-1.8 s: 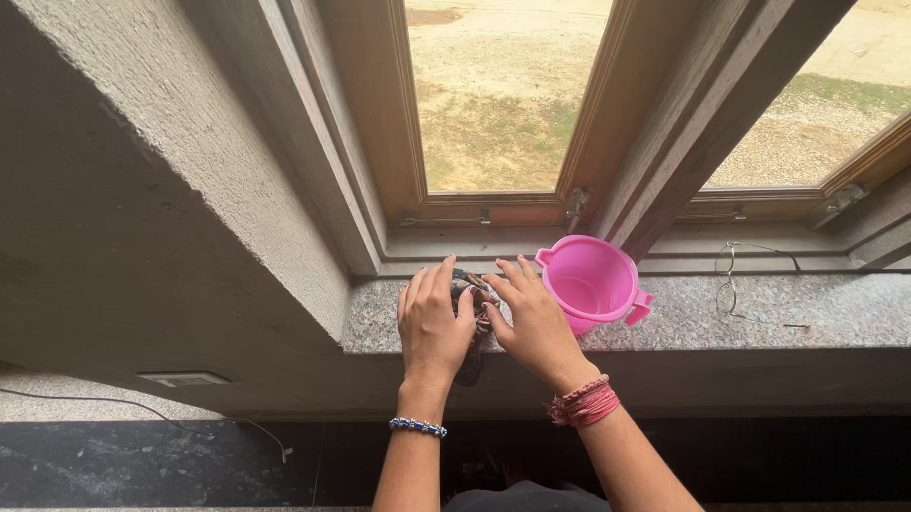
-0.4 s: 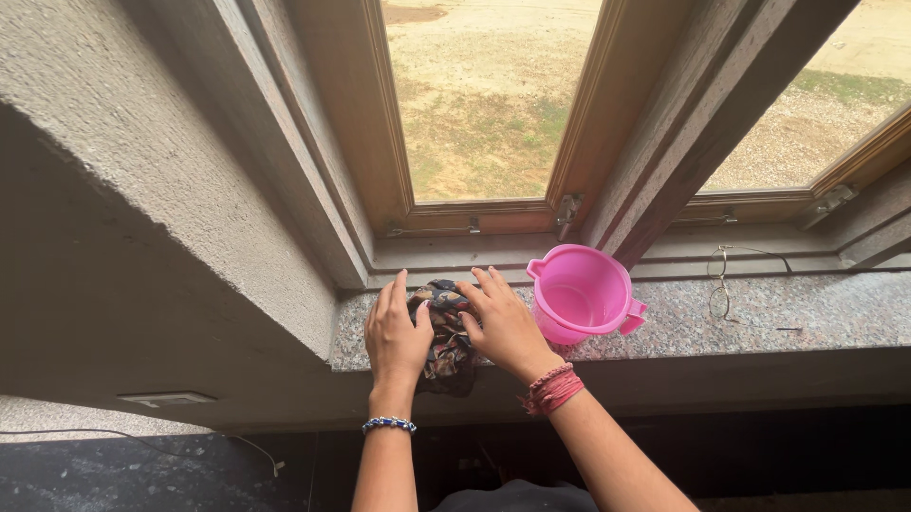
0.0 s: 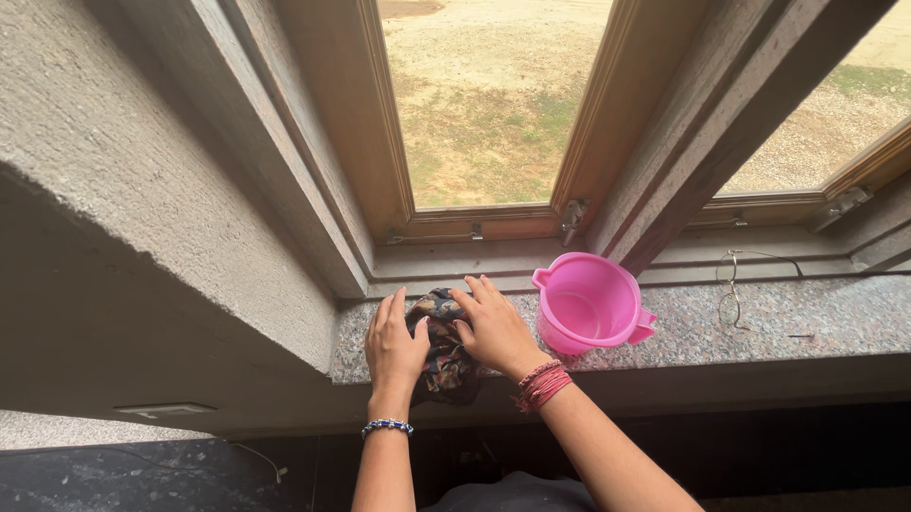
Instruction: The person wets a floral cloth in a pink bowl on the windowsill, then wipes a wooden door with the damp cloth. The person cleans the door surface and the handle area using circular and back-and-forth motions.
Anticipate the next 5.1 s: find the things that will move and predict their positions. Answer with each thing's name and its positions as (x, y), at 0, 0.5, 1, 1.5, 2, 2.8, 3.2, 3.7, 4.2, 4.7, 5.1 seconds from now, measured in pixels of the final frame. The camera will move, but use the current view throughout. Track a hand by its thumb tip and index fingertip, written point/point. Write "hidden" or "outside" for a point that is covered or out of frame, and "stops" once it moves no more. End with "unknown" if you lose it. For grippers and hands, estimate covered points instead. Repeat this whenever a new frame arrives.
dark floral cloth: (444, 346) (444, 346) (443, 340) (443, 342) (466, 344) (683, 206) (713, 160) (621, 288) (565, 320) (566, 316) (586, 312)
left hand: (422, 321)/(398, 289) (431, 333)/(412, 303) (413, 323)/(413, 315) (408, 295)/(413, 291) (408, 259)/(416, 256) (649, 114)/(640, 40) (748, 80)/outside (592, 235)/(587, 225) (552, 292)/(555, 260) (563, 326)/(567, 264) (556, 313)/(571, 258)
right hand: (460, 325)/(456, 292) (456, 335)/(450, 299) (468, 323)/(450, 301) (470, 294)/(457, 276) (495, 261)/(487, 244) outside outside (631, 202)/(618, 191) (571, 300)/(556, 288) (556, 300)/(550, 295) (577, 292)/(569, 288)

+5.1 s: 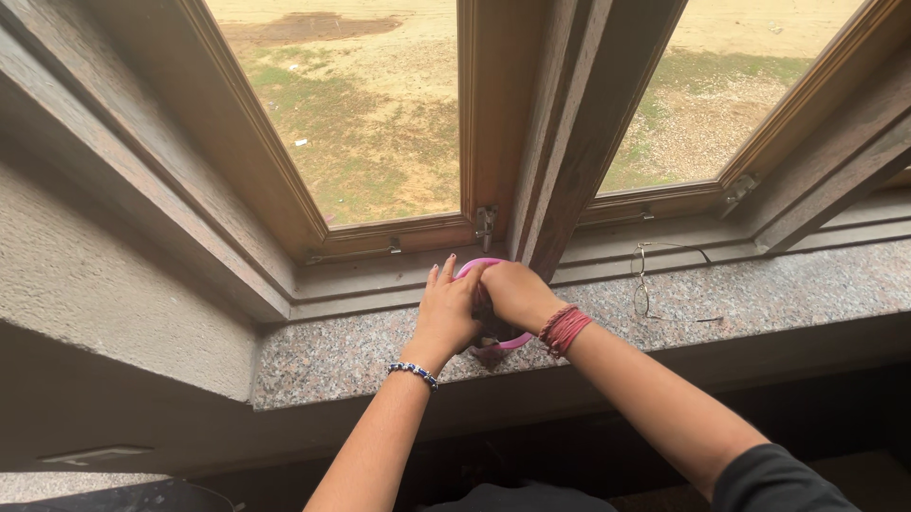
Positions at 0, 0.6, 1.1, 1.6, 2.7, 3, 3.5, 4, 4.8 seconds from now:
dark floral cloth: (487, 320) (502, 268) (513, 272) (495, 300) (487, 275) (494, 271) (484, 277) (487, 296) (492, 279)
left hand: (475, 321)/(483, 266) (531, 293)/(505, 235) (498, 275)/(488, 260) (482, 293)/(484, 290) (497, 259)/(494, 235) (504, 253)/(492, 230) (508, 244)/(492, 215) (524, 250)/(541, 241) (469, 210)/(482, 222)
right hand: (496, 298)/(489, 296) (524, 239)/(507, 231) (561, 270)/(545, 263) (502, 318)/(498, 316) (498, 299)/(520, 225) (466, 287)/(485, 242) (466, 273)/(476, 257) (463, 306)/(467, 289) (470, 282)/(477, 273)

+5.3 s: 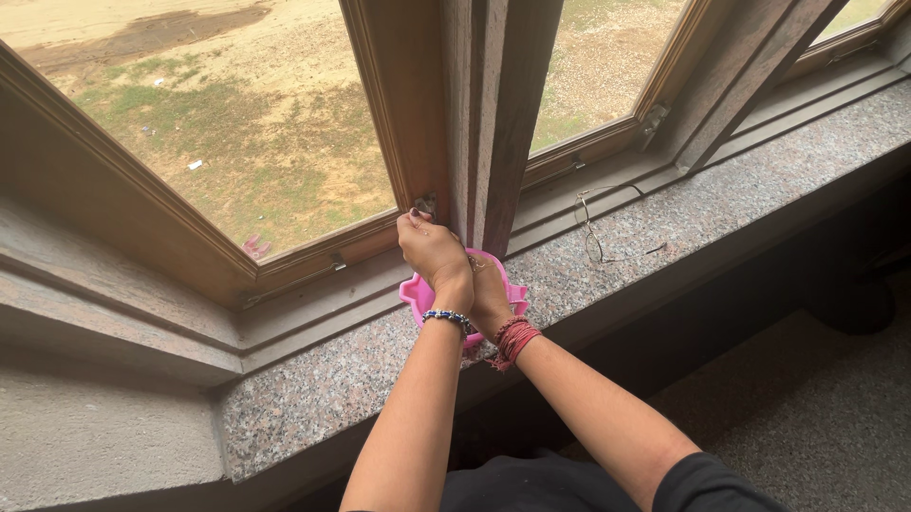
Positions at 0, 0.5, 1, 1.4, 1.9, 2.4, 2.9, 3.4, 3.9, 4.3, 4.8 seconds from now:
dark floral cloth: (468, 270) (458, 281) (464, 311) (463, 310) (453, 287) (448, 279) (447, 275) (463, 296) (449, 281) (458, 277) (449, 276)
left hand: (412, 213)/(429, 221) (440, 207)/(460, 209) (441, 282)/(465, 255) (442, 272)/(431, 275) (436, 288)/(434, 287) (440, 289)/(433, 284) (413, 258)/(406, 250) (445, 258)/(436, 262) (446, 280)/(444, 269) (441, 286)/(441, 281) (441, 297)/(433, 285)
right hand: (443, 275)/(443, 271) (437, 281)/(446, 269) (446, 316)/(440, 279) (439, 309)/(441, 288) (442, 292)/(451, 292) (439, 283)/(444, 282) (439, 303)/(444, 285) (439, 297)/(445, 279) (441, 285)/(448, 279) (443, 283)/(450, 280) (435, 282)/(436, 269)

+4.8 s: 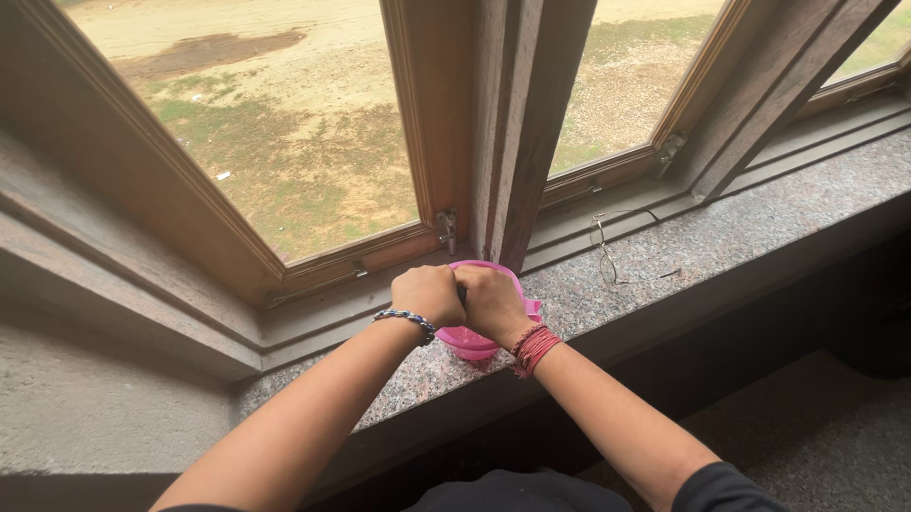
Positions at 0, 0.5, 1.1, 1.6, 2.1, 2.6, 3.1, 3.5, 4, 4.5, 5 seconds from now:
dark floral cloth: (461, 292) (472, 282) (451, 286) (462, 291) (459, 283) (465, 280) (482, 277) (482, 276) (474, 298) (450, 278) (475, 295)
left hand: (452, 312)/(445, 299) (454, 286)/(450, 256) (451, 286)/(447, 286) (456, 310)/(449, 302) (449, 309)/(443, 302) (465, 318)/(439, 301) (468, 303)/(457, 285) (470, 300)/(466, 258) (454, 285)/(454, 276) (469, 283)/(457, 281) (463, 297)/(462, 294)
right hand: (447, 297)/(449, 284) (449, 301)/(455, 287) (447, 299)/(452, 291) (448, 297)/(454, 290) (446, 297)/(455, 270) (492, 280)/(476, 255) (509, 286)/(487, 270) (500, 279)/(486, 272) (496, 290)/(470, 287) (466, 323)/(464, 304) (469, 302)/(477, 295)

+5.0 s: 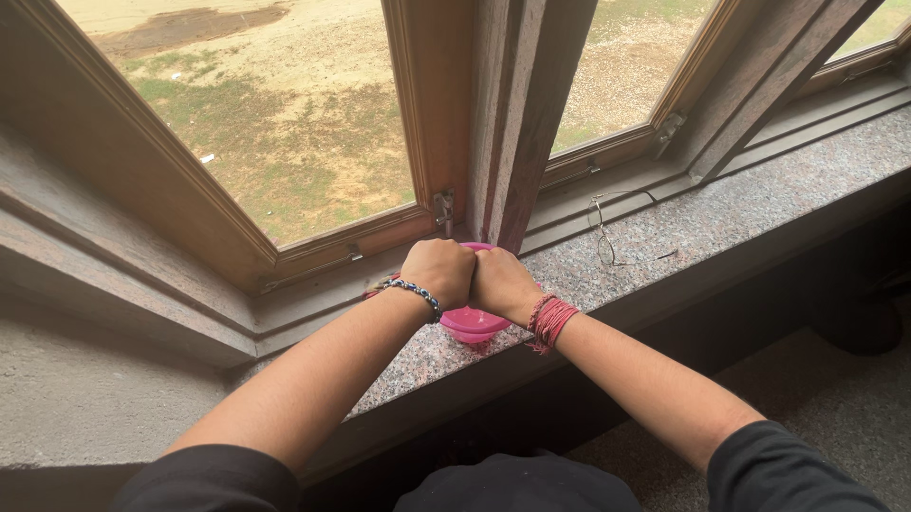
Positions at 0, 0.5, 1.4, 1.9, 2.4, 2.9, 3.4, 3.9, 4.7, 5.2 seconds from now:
dark floral cloth: (470, 282) (448, 298) (462, 283) (459, 266) (462, 259) (459, 248) (472, 269) (461, 266) (470, 237) (485, 213)
left hand: (457, 284)/(456, 280) (462, 299)/(461, 298) (453, 287)/(446, 285) (479, 266)/(463, 258) (487, 261)/(482, 247) (464, 241)/(456, 241) (458, 282)/(456, 276) (461, 274)/(459, 271) (454, 241)/(448, 215) (484, 224)/(454, 173)
right hand: (463, 289)/(471, 281) (471, 274)/(473, 276) (468, 313)/(460, 289) (489, 282)/(456, 282) (471, 296)/(460, 298) (457, 280)/(475, 272) (470, 273)/(477, 272) (468, 254)/(472, 255) (488, 252)/(484, 239) (477, 253)/(463, 212)

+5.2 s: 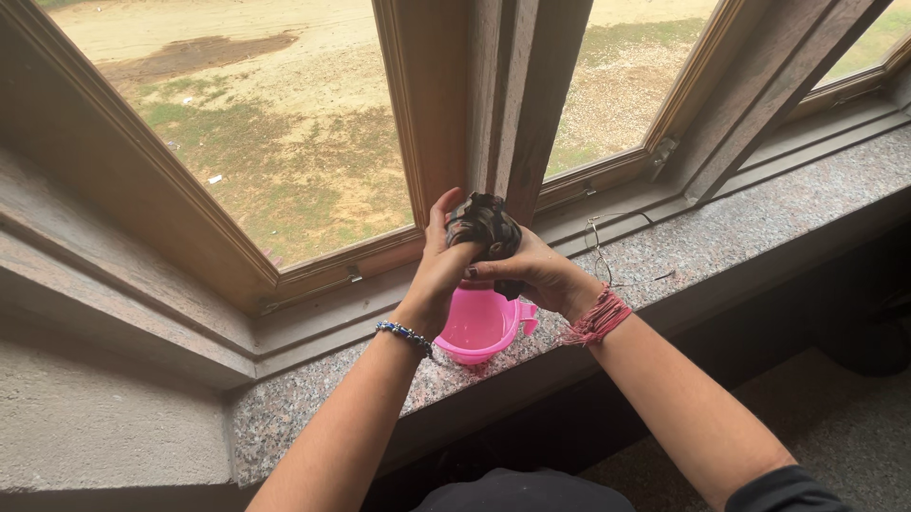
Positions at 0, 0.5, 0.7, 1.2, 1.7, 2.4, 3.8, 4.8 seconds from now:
dark floral cloth: (484, 235) (491, 238) (486, 254) (488, 267) (486, 281) (475, 281) (466, 265) (474, 263)
left hand: (483, 245)/(454, 195) (472, 271)/(470, 192) (509, 239)/(528, 162) (519, 212)/(518, 195) (473, 229)/(483, 232) (443, 239)/(454, 238) (470, 207)/(486, 208) (460, 209)/(462, 203)
right hand: (476, 274)/(463, 233) (485, 278)/(465, 253) (478, 287)/(465, 277) (459, 304)/(471, 290) (452, 297)/(463, 281) (472, 287)/(473, 267) (444, 298)/(452, 298) (457, 304)/(462, 254)

